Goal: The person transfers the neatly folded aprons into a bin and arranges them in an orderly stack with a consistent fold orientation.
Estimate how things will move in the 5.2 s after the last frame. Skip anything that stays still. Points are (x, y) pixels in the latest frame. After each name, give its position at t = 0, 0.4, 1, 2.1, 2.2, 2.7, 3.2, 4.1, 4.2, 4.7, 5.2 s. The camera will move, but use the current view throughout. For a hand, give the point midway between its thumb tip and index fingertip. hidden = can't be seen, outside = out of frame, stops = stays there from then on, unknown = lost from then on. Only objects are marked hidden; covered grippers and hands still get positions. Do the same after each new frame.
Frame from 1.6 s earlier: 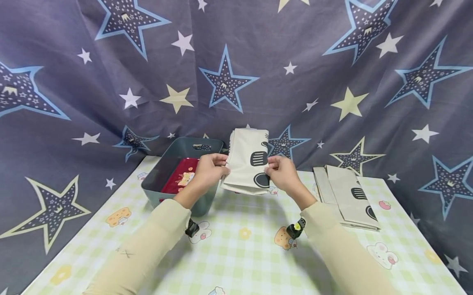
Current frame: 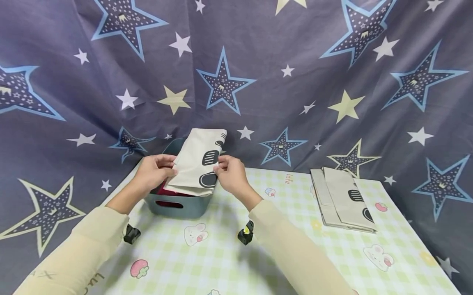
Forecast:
folded cream apron with utensil print: (197, 161) (190, 160) (185, 162) (189, 179) stops
left hand: (172, 164) (164, 163) (161, 164) (163, 165) (166, 164) (188, 162) (206, 161) (244, 171) (248, 173) (266, 182) (276, 188)
right hand: (210, 163) (201, 162) (199, 162) (209, 164) (211, 164) (231, 167) (249, 169) (289, 171) (295, 171) (323, 178) (346, 186)

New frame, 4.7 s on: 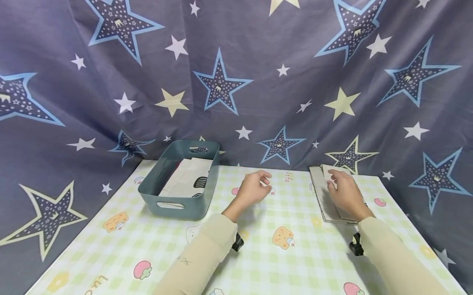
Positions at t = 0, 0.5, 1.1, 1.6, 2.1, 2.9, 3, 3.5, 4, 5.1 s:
folded cream apron with utensil print: (330, 197) (330, 197) (340, 193) (339, 194) (329, 194) (316, 194) (314, 193) (310, 194) (310, 194) (303, 181)
left hand: (265, 180) (275, 187) (276, 190) (278, 192) (282, 195) (282, 199) (282, 199) (283, 201) (285, 198) (276, 187)
right hand: (321, 176) (344, 183) (352, 195) (350, 198) (339, 197) (325, 198) (323, 198) (322, 197) (320, 199) (312, 184)

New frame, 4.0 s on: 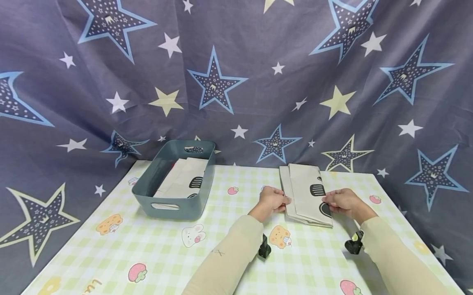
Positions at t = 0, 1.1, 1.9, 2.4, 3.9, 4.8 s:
folded cream apron with utensil print: (305, 194) (298, 181) (282, 171) (273, 166) (236, 158) (210, 160)
left hand: (281, 197) (272, 186) (257, 174) (248, 169) (209, 163) (184, 164)
right hand: (315, 198) (308, 183) (294, 172) (286, 167) (250, 160) (226, 163)

